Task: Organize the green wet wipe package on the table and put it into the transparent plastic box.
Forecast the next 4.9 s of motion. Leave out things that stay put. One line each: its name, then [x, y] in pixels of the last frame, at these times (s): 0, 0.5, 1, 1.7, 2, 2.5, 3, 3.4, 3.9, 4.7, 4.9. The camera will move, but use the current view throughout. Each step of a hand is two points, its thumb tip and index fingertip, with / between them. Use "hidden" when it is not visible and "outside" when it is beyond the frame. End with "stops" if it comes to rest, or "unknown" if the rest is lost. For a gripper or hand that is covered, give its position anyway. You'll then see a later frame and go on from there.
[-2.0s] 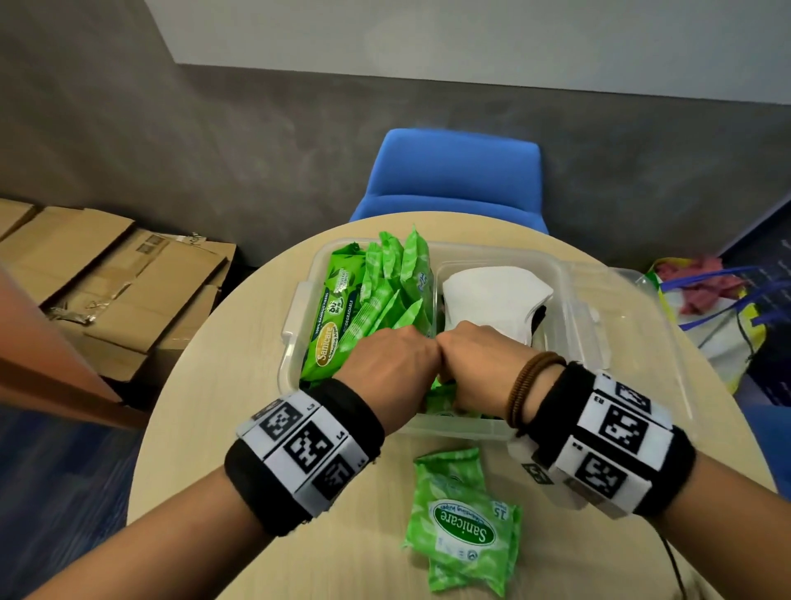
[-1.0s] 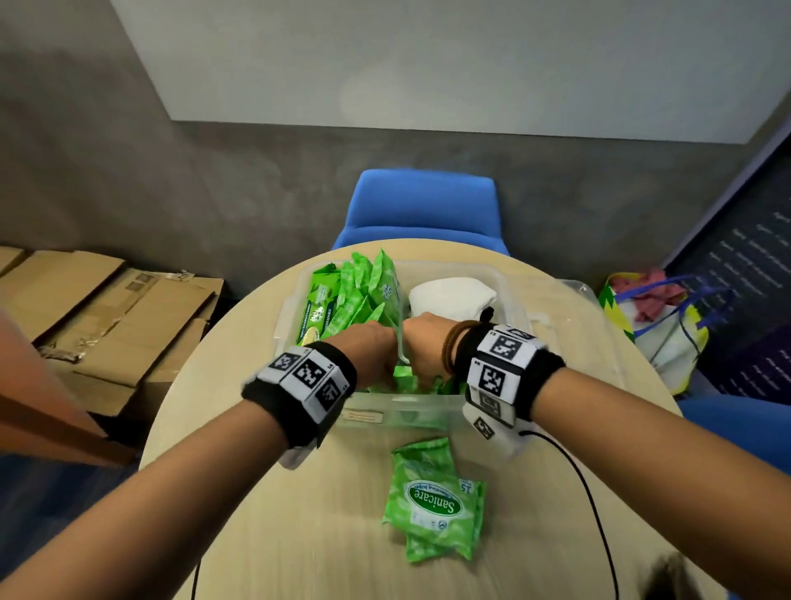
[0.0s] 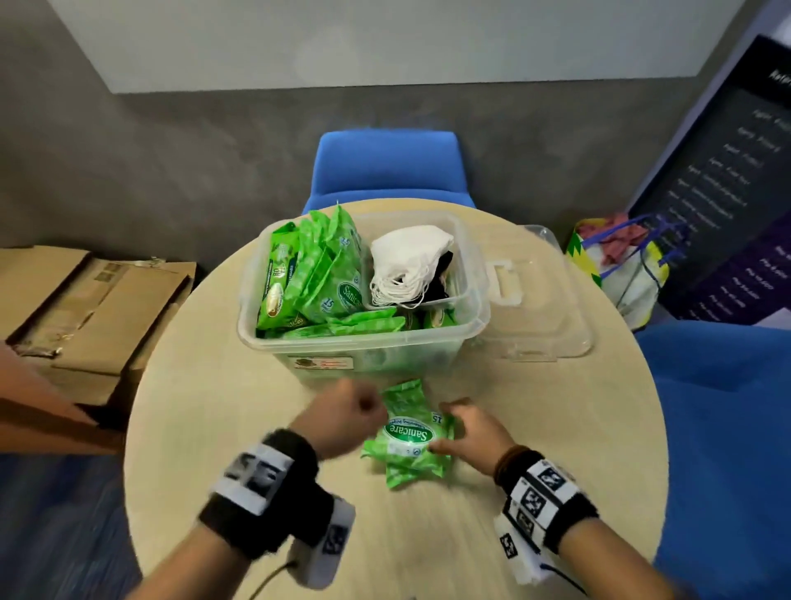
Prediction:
pair of green wet wipe packs: [409, 434] [425, 433] [419, 441] [421, 459] [498, 334] [453, 274] [438, 298] [434, 308] [437, 306] [428, 320] [423, 320]
left hand: [388, 414]/[384, 423] [427, 485]/[413, 474] [396, 434]/[345, 431] [410, 445]/[398, 433] [398, 307]/[390, 300] [374, 294]/[369, 307] [390, 301]/[375, 295] [394, 292]/[389, 268] [423, 310]/[419, 288] [418, 319]/[419, 314] [418, 314]/[411, 314]
right hand: [427, 446]/[441, 406] [438, 447]/[448, 459] [434, 470]/[446, 417] [435, 496]/[442, 430] [520, 360]/[528, 299] [489, 278]/[452, 243] [440, 275]/[412, 286] [435, 319]/[401, 280] [446, 309]/[425, 290] [446, 309]/[439, 313] [433, 319]/[428, 313]

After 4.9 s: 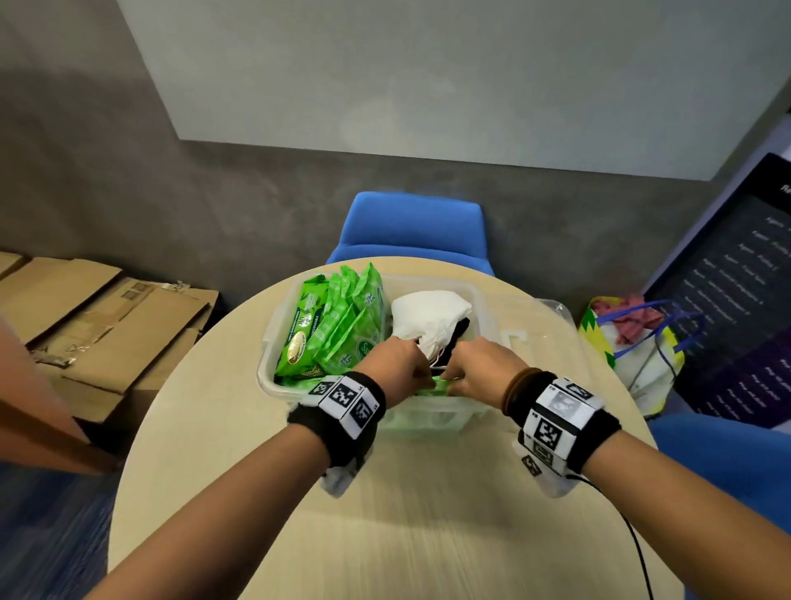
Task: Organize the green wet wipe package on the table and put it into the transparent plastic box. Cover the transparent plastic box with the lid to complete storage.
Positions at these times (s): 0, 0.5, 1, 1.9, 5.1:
pair of green wet wipe packs: [438, 388] [476, 585] stops
transparent plastic box: [381, 354] [381, 354] [381, 354] [384, 357] [406, 507]
transparent plastic lid: [541, 349] hidden hidden hidden [505, 345]
left hand: [432, 381]/[425, 379] [370, 318]/[329, 314] [369, 319]/[336, 290] [273, 365]/[255, 335] [194, 324]/[214, 257]
right hand: [447, 388]/[441, 379] [389, 285]/[385, 270] [361, 292]/[363, 292] [486, 349]/[502, 330] [697, 345]/[659, 285]

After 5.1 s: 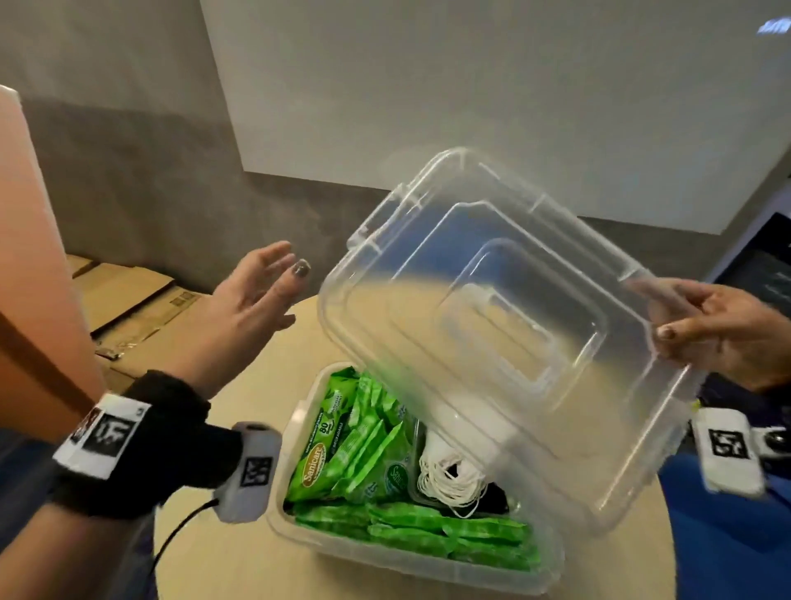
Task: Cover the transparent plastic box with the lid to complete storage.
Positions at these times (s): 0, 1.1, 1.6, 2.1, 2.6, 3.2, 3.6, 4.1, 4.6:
transparent plastic box: [418, 482] [418, 482] [418, 482] [409, 480] [402, 481] [416, 480] [424, 481] stops
transparent plastic lid: [507, 336] [414, 448] [414, 454] [412, 459] [411, 458] [419, 456] [409, 455] [410, 461] [413, 463]
left hand: [304, 272]/[304, 244] [305, 411]/[297, 383] [307, 422]/[301, 395] [309, 432]/[299, 404] [319, 427]/[293, 410] [317, 427]/[289, 398] [315, 428]/[320, 457] [317, 431]/[275, 436] [311, 425]/[283, 429]
right hand: [656, 340]/[625, 292] [520, 437]/[543, 415] [517, 441]/[540, 412] [511, 454]/[564, 426] [516, 456]/[546, 468] [523, 456]/[544, 463] [318, 396]/[327, 353] [295, 419]/[286, 377] [292, 423]/[288, 406]

